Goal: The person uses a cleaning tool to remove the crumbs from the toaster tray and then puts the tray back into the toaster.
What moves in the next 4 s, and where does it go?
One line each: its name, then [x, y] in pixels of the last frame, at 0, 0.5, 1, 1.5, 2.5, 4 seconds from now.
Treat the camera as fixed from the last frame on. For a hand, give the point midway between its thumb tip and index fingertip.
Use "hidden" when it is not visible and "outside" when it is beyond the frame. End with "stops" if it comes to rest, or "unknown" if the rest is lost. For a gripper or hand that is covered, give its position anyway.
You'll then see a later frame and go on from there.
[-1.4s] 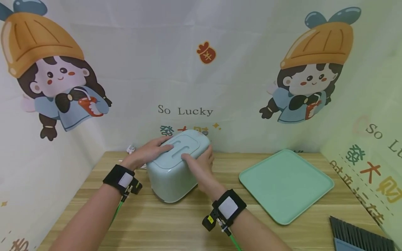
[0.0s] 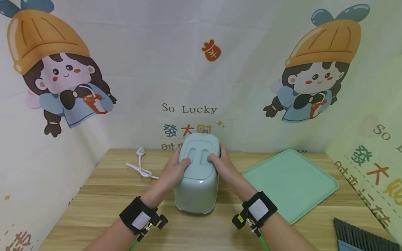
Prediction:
right hand: [209, 146] [212, 146] [223, 159] [221, 194] [209, 202] [206, 201]

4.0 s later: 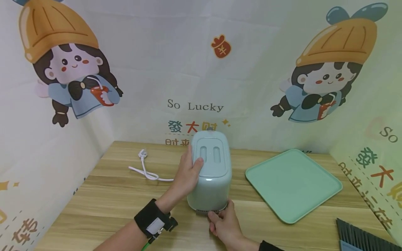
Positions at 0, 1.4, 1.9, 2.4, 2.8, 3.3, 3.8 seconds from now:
metal crumb tray: [205, 213] [207, 219] [207, 218] [207, 220] [207, 221] [207, 223] [208, 225]
right hand: [210, 199] [208, 212] [208, 213] [208, 218] [208, 221] [208, 225] [210, 231]

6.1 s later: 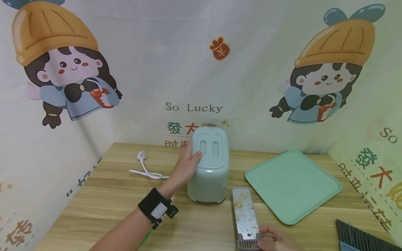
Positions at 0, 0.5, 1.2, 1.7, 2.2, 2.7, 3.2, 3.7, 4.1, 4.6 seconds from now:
metal crumb tray: [246, 218] [254, 193] [254, 182] [251, 184] [252, 187] [252, 187] [251, 189] stops
green plastic tray: [293, 185] [293, 185] [293, 185] [293, 185] [293, 185] [293, 185] [296, 187] [293, 191] [279, 197] [269, 199]
left hand: [191, 142] [185, 150] [229, 199] [233, 193] [231, 193] stops
right hand: [248, 228] [254, 204] [250, 193] [247, 197] [271, 187] [309, 189] [308, 205] [306, 204] [296, 199] [284, 187]

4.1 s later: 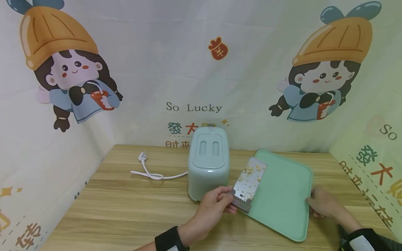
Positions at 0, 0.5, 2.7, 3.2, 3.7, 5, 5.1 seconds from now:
metal crumb tray: [249, 183] [250, 185] [249, 186] [249, 185] [248, 185] [251, 197] [249, 200]
green plastic tray: [278, 194] [268, 195] [265, 192] stops
blue hand brush: [377, 241] [377, 241] hidden [336, 215] [329, 206] [310, 170] [304, 170]
right hand: [295, 195] [283, 183] unknown

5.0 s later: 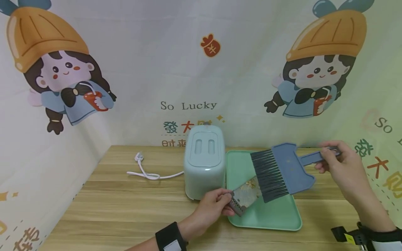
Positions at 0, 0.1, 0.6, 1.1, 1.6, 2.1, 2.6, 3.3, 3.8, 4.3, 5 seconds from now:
metal crumb tray: [247, 195] [245, 198] [236, 207] [235, 209] [240, 207] [241, 207] [237, 209] [243, 208] [251, 205] [252, 203] [241, 206]
blue hand brush: [286, 170] [278, 171] [260, 180] [258, 186] [264, 180] [266, 181] [259, 184] [258, 180] [257, 177] [261, 169] [264, 177]
right hand: [306, 146] [296, 146] [274, 151] [268, 155] [276, 151] [275, 151] [270, 151] [270, 149] [272, 149] [278, 148] [279, 149]

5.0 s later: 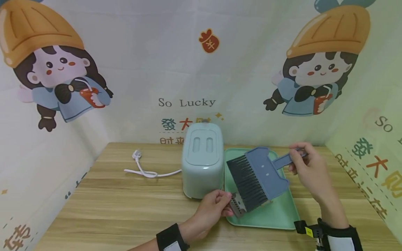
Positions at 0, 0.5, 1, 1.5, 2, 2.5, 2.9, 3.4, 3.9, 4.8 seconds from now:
metal crumb tray: [239, 205] [242, 202] [238, 205] [247, 201] [238, 204] [248, 199] [247, 198] [244, 194] [244, 192] [241, 195]
blue hand brush: [262, 176] [270, 185] [260, 184] [279, 181] [261, 184] [283, 179] [278, 168] [285, 166] [284, 171] [271, 174]
right hand: [277, 148] [278, 153] [273, 151] [288, 152] [273, 152] [295, 151] [295, 147] [303, 147] [300, 148] [288, 149]

